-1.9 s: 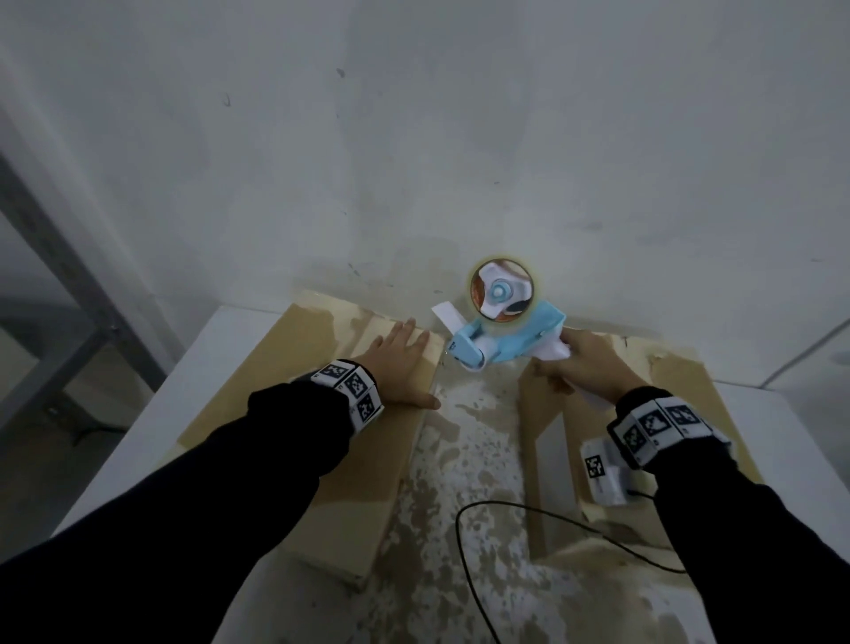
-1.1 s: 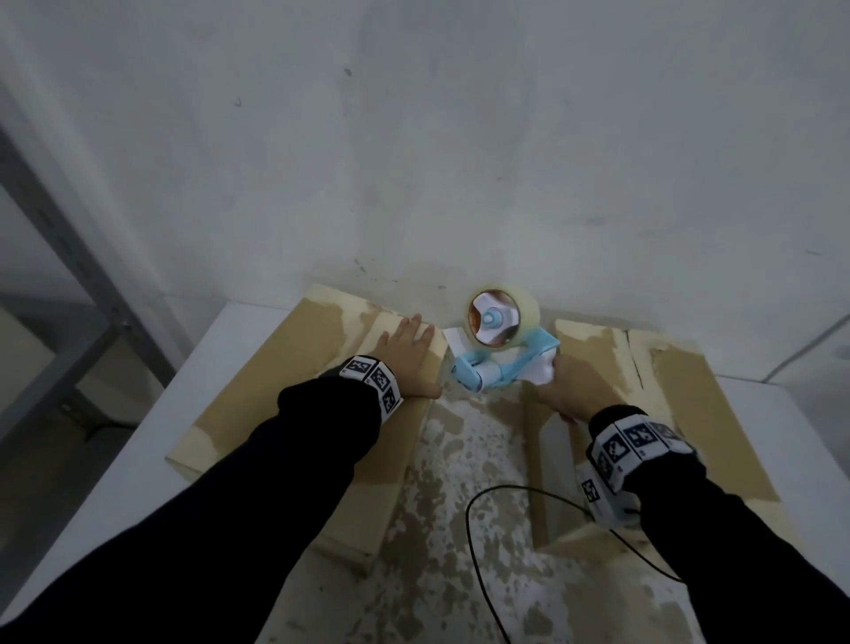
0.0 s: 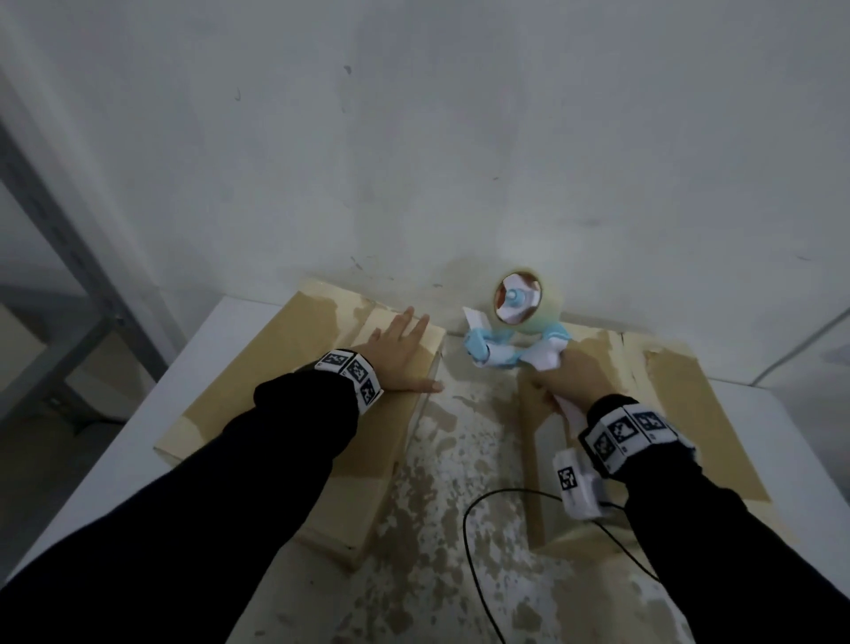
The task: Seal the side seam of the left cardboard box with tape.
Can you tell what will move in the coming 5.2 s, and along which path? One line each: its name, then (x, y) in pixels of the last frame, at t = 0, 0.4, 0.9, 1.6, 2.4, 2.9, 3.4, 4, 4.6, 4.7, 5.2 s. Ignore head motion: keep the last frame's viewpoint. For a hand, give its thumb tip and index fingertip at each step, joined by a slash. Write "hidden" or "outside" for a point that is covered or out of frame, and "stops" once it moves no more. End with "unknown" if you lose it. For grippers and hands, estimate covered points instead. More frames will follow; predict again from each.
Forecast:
blue and white tape dispenser: (521, 329) (491, 363) (434, 414) (380, 406) stops
left hand: (440, 386)/(426, 317) (315, 373)/(300, 329) (245, 399)/(237, 355) (243, 331)/(248, 303) (274, 298)/(279, 301) (268, 291)/(275, 297) (244, 292)/(265, 299) (245, 292)/(260, 295) (241, 294)/(262, 300) (242, 295)/(262, 299) (250, 294)/(261, 298)
right hand: (540, 380)/(545, 387) (482, 389)/(504, 394) (425, 425)/(443, 452) (403, 318)/(428, 317) (273, 302)/(292, 304) (309, 305)/(329, 317) (367, 309)/(382, 342) (374, 324)/(378, 341) (277, 326)/(283, 295) (248, 334)/(257, 307) (310, 337)/(321, 309)

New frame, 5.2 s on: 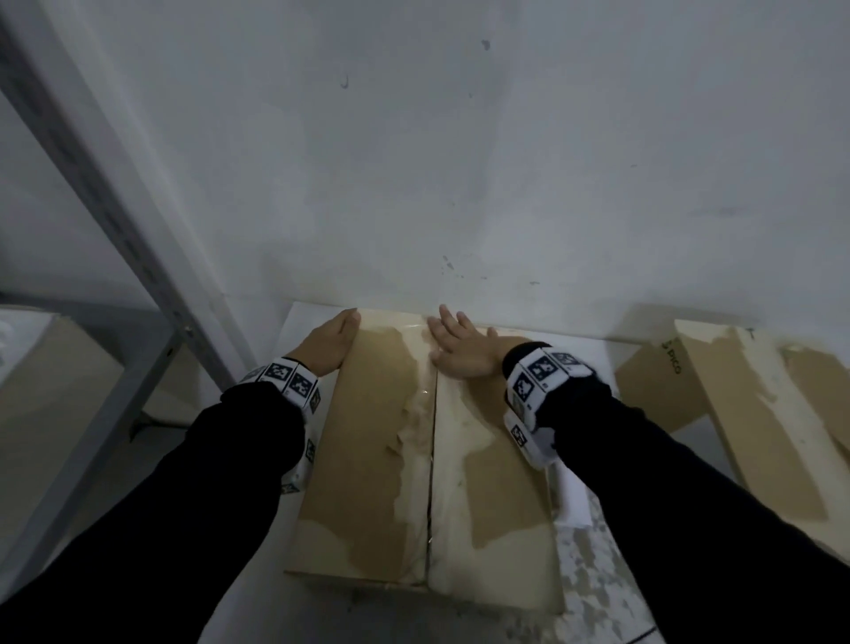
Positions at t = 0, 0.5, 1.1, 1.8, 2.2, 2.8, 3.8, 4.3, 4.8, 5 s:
blue and white tape dispenser: (568, 491) (568, 491) (568, 491) (574, 436) (585, 436) (759, 303) (628, 342) (445, 454) (412, 514) (400, 509)
left hand: (359, 309)/(360, 309) (361, 330)/(349, 313) (360, 611)/(400, 478) (384, 526)/(405, 419) (400, 572)/(410, 425) (484, 350)/(474, 346) (454, 353)/(465, 364) (341, 436)/(348, 428) (298, 478)/(319, 465) (312, 511)/(317, 488)
right hand: (430, 354)/(430, 320) (473, 369)/(484, 322) (486, 607)/(423, 470) (553, 468)/(588, 467) (558, 461)/(565, 483) (645, 397)/(657, 394) (571, 382)/(580, 391) (453, 479)/(467, 449) (435, 520)/(445, 487) (430, 512)/(441, 503)

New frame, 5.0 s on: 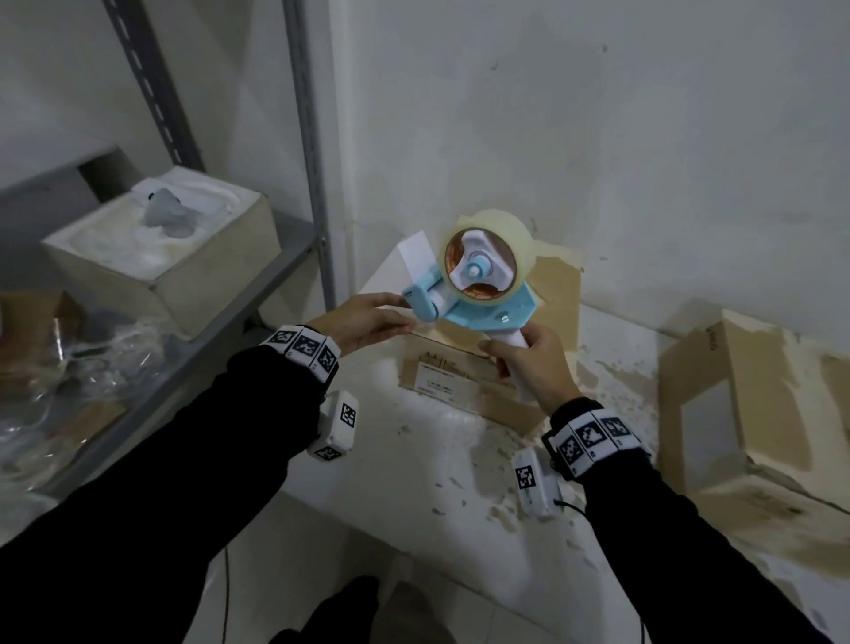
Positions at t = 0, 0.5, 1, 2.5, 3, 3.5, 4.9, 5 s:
blue and white tape dispenser: (475, 289) (468, 292) (468, 298) (496, 308) (489, 307) (598, 327) (568, 309) (574, 308)
left hand: (410, 317)/(415, 307) (416, 331)/(412, 321) (421, 334)/(413, 318) (429, 345)/(432, 345) (431, 345)/(424, 343) (432, 337)/(436, 328) (508, 336)/(495, 333) (507, 337)/(495, 334)
right hand: (482, 344)/(492, 338) (471, 346)/(484, 358) (474, 355)/(475, 346) (507, 357)/(512, 359) (516, 354)/(519, 352) (608, 382)/(631, 389) (585, 365)/(590, 365) (591, 365)/(604, 366)

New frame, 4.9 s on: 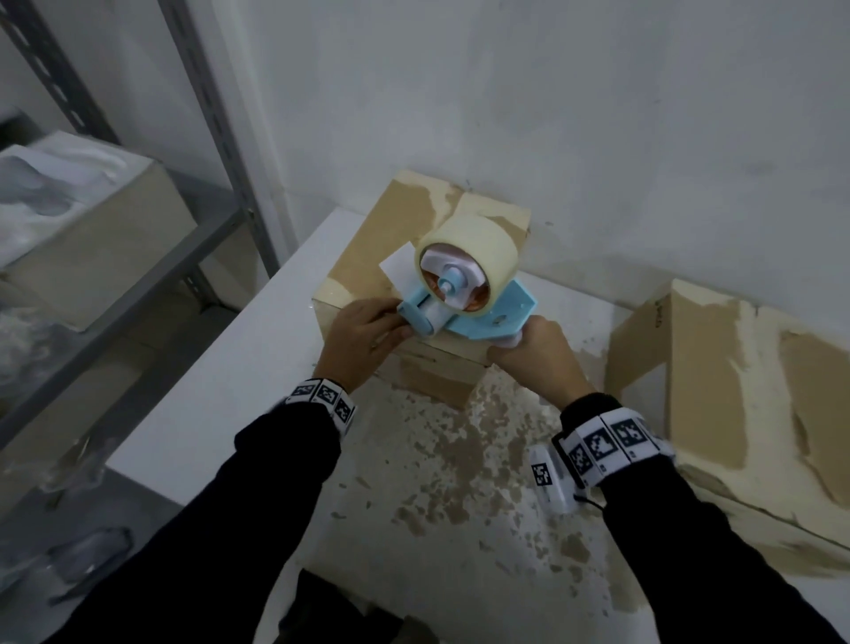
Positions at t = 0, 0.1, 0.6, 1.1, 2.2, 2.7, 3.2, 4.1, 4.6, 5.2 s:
blue and white tape dispenser: (465, 289) (470, 288) (550, 327) (554, 344) (554, 367) (528, 382) (536, 379) stops
left hand: (407, 322)/(401, 317) (407, 322)/(402, 317) (411, 318)/(413, 307) (412, 321)/(413, 308) (397, 322)/(402, 304) (391, 323)/(397, 310) (330, 310)/(350, 287) (318, 306)/(345, 288) (315, 307)/(347, 287) (320, 299)/(346, 278)
right hand: (494, 353)/(501, 352) (502, 353)/(513, 354) (581, 388)/(588, 384) (600, 394)/(614, 394) (533, 422)/(541, 417) (497, 401)/(525, 417) (397, 327)/(408, 299) (376, 320)/(391, 302) (404, 328)/(421, 312) (427, 336)/(456, 299)

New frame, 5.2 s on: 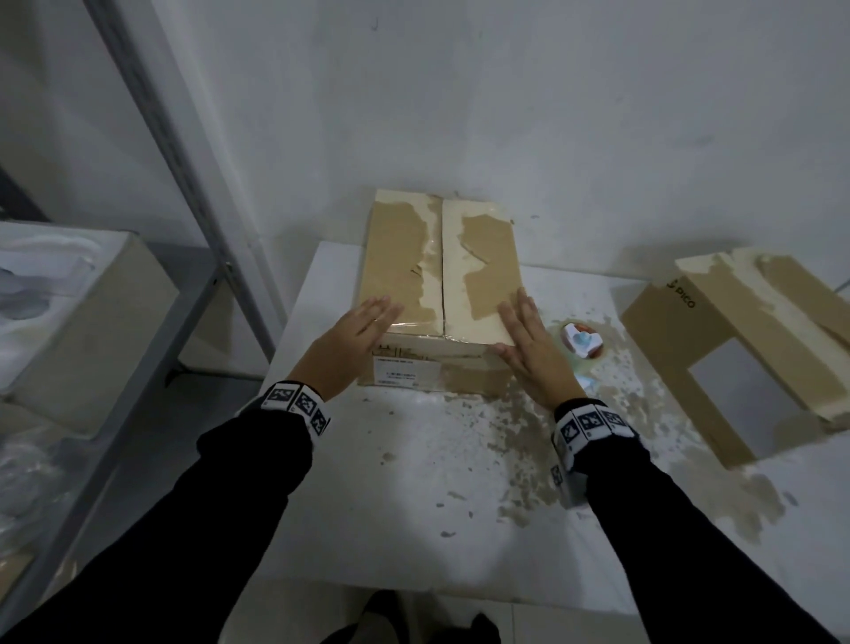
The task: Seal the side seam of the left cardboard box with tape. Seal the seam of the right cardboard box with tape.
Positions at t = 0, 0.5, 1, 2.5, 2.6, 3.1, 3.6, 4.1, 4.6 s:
blue and white tape dispenser: (579, 352) (579, 352) (579, 352) (579, 352) (579, 352) (569, 357) (576, 344) (742, 238) outside
cardboard box with PICO logo: (744, 352) (744, 352) (744, 352) (769, 348) (772, 351) (752, 354) (793, 353) (823, 358) (823, 358)
left hand: (376, 332)/(396, 307) (431, 346)/(441, 314) (429, 351)/(435, 322) (832, 410)/(771, 365) (798, 398)/(755, 359) (594, 391)/(553, 383) (598, 401)/(559, 396) (745, 321)/(704, 316) (821, 237)/(821, 280)
right hand: (494, 340)/(500, 302) (497, 339)/(499, 312) (508, 340)/(521, 299) (811, 366)/(823, 366) (800, 366)/(817, 368) (763, 349)/(791, 347) (744, 337)/(750, 326) (746, 291)/(731, 285) outside

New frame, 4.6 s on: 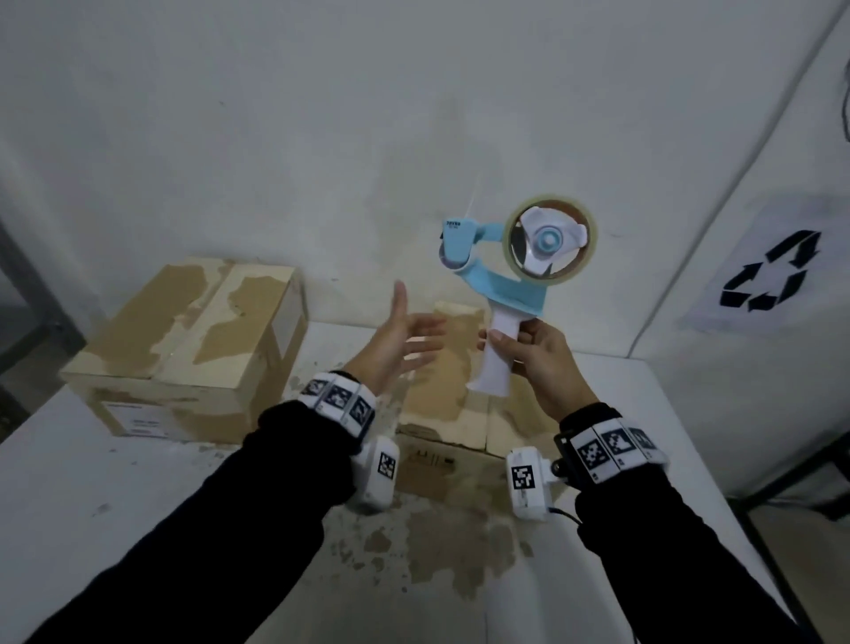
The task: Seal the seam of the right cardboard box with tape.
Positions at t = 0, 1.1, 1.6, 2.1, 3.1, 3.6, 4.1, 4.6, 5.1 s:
blue and white tape dispenser: (515, 272) (539, 268) (558, 272) (545, 261) (556, 292) (553, 320) (542, 325) (533, 328) (526, 339)
left hand: (405, 282)/(449, 321) (469, 290)/(470, 297) (463, 289)/(462, 293) (465, 274)/(460, 284) (485, 310)/(471, 317) (499, 324)/(484, 321) (495, 329)/(489, 312) (488, 330)/(491, 330) (488, 340)/(496, 333)
right hand: (491, 333)/(489, 324) (525, 316)/(528, 311) (568, 320)/(577, 319) (561, 303)/(573, 303) (546, 327)/(545, 331) (532, 360)/(533, 369) (519, 358)/(520, 371) (509, 360)/(509, 371) (501, 377)/(501, 383)

